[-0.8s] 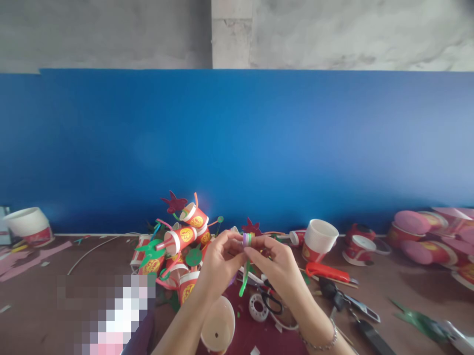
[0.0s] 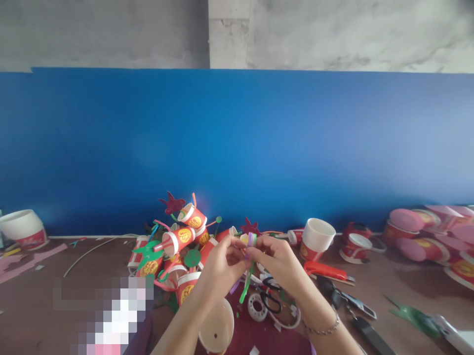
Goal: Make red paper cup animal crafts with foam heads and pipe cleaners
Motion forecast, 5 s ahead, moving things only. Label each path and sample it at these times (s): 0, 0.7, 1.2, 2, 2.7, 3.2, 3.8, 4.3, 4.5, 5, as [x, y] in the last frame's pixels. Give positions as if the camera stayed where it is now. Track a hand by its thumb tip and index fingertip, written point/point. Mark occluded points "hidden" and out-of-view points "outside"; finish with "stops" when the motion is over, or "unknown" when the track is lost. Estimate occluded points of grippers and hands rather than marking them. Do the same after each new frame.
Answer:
taped bundle of purple, green and pale straws: [250, 256] [228, 243] [248, 243] [245, 242] [238, 240] [245, 245] [236, 241] [239, 242] [237, 239] [247, 249]
left hand: [253, 261]/[245, 250] [231, 235]/[231, 231] [239, 236]/[245, 236] [242, 239]/[244, 240] [238, 234]/[240, 238] [248, 240]/[247, 252] [239, 235]/[240, 235] [243, 237]/[243, 240] [240, 235]/[242, 241] [259, 253]/[259, 261]
right hand: [245, 247]/[254, 259] [251, 246]/[249, 224] [256, 247]/[249, 242] [252, 250]/[240, 246] [247, 254]/[242, 255] [256, 235]/[254, 242] [245, 242]/[245, 247] [242, 244]/[246, 254] [243, 247]/[249, 259] [246, 248]/[249, 259]

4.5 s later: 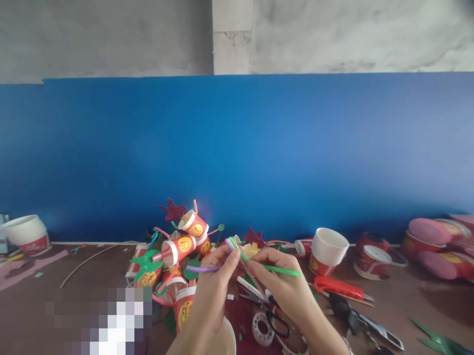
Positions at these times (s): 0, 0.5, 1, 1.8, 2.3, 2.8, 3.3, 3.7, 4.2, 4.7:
red paper cup with a hole in its base: [227, 340] [227, 340] [227, 340] [227, 340] outside [247, 306] [247, 303] [246, 299] stops
taped bundle of purple, green and pale straws: [240, 252] [251, 264] [256, 259] [262, 266] [256, 271] [272, 274] [267, 278] [253, 286] [248, 288] [249, 281]
left hand: [243, 248]/[245, 254] [264, 270]/[264, 279] [247, 253]/[250, 260] [255, 275]/[251, 268] outside/[211, 297] [247, 319]/[218, 256] [248, 323]/[222, 254] [260, 316]/[225, 246] [264, 318]/[239, 250] [256, 308]/[243, 261]
right hand: [247, 261]/[253, 275] [250, 262]/[253, 275] [262, 244]/[260, 259] [253, 256]/[248, 262] [252, 268]/[245, 271] [256, 282]/[252, 290] [251, 285]/[248, 290] [247, 286]/[241, 290] [252, 285]/[247, 282] [258, 275]/[250, 259]

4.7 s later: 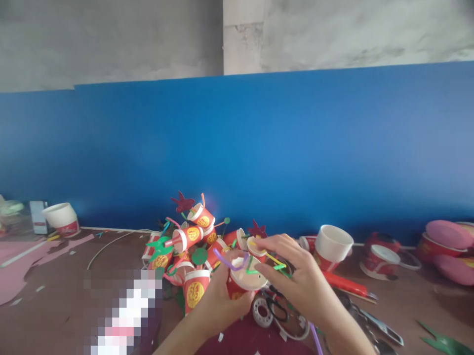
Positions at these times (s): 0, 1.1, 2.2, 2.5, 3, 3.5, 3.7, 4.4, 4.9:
red paper cup with a hole in its base: [244, 276] hidden [245, 290] [241, 289] [254, 274] [255, 275] [253, 275] [250, 277] [244, 258]
taped bundle of purple, green and pale straws: [248, 265] [253, 279] [266, 303] [265, 303] [282, 309] [285, 315] [280, 309] [279, 311] [261, 256]
right hand: [257, 261]/[250, 247] [251, 282]/[228, 267] [256, 286]/[257, 304] [255, 294]/[258, 308] [263, 279]/[266, 290] [265, 280]/[266, 291] [265, 281]/[264, 289] [259, 281]/[255, 292] [252, 263]/[245, 267]

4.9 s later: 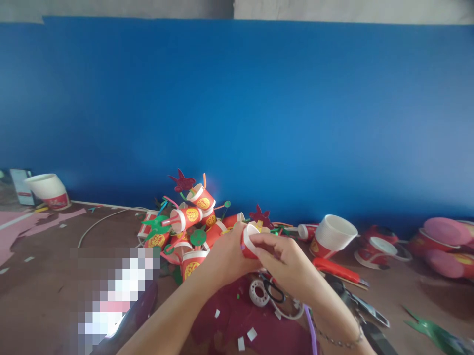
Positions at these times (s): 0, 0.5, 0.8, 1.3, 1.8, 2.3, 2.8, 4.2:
red paper cup with a hole in its base: [250, 243] [251, 232] [252, 235] [251, 233] [261, 249] [255, 239] [257, 241] [260, 248]
taped bundle of purple, green and pale straws: [267, 242] [256, 208] [248, 203] [261, 227] [265, 246] [273, 245] [276, 248] [287, 291]
left hand: [263, 261]/[256, 240] [254, 246]/[246, 222] [256, 245]/[243, 222] [259, 246]/[245, 220] [252, 260]/[266, 234] [250, 253]/[254, 220] [251, 253]/[255, 221] [255, 258]/[261, 228]
right hand: [258, 248]/[250, 252] [253, 247]/[258, 256] [262, 255]/[265, 268] [281, 233]/[282, 233] [276, 239]/[263, 228] [271, 232]/[282, 256] [267, 238]/[268, 245] [270, 243]/[271, 258]

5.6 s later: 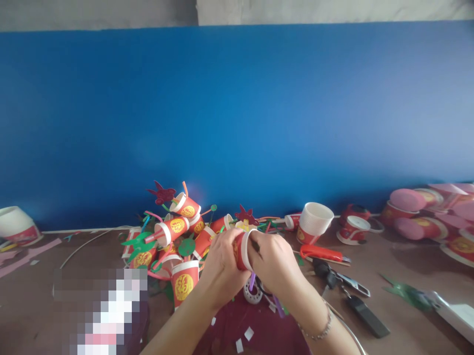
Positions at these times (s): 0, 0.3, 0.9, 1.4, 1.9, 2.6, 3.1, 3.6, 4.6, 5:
taped bundle of purple, green and pale straws: [271, 296] [266, 292] [249, 278] [247, 276] [249, 278] [250, 279] [246, 275] [264, 283] [224, 217] [247, 239]
left hand: [243, 256]/[241, 230] [239, 253]/[240, 228] [239, 255]/[242, 229] [242, 256]/[238, 225] [242, 257]/[240, 225] [242, 256]/[243, 228] [242, 254]/[242, 228] [249, 259]/[244, 234] [231, 241]/[242, 226] [254, 270]/[242, 225]
right hand: [249, 241]/[251, 254] [250, 243]/[250, 251] [252, 244]/[253, 252] [249, 233]/[245, 234] [250, 237]/[251, 243] [249, 238]/[247, 242] [253, 234]/[246, 233] [249, 234]/[248, 235] [259, 221]/[252, 219] [261, 252]/[253, 258]

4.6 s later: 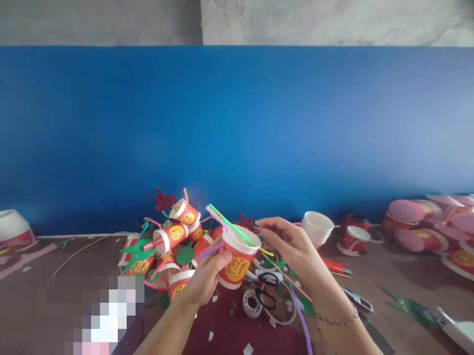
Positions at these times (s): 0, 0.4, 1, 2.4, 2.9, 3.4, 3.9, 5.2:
red paper cup with a hole in its base: [237, 258] [241, 255] [237, 253] [230, 252] [245, 261] [244, 259] [245, 253] [250, 236]
taped bundle of purple, green and pale straws: [224, 226] [247, 249] [253, 271] [236, 240] [253, 263] [255, 259] [255, 249] [267, 218]
left hand: [231, 250]/[242, 235] [254, 281]/[241, 234] [247, 272]/[237, 233] [230, 256]/[233, 230] [248, 285]/[247, 240] [243, 279]/[240, 236] [243, 270]/[245, 234] unknown
right hand: [259, 231]/[252, 229] [261, 263]/[253, 269] [262, 254]/[253, 261] [258, 252]/[255, 257] [265, 270]/[251, 266] [262, 259]/[250, 262] [260, 254]/[247, 236] [254, 234]/[256, 211]

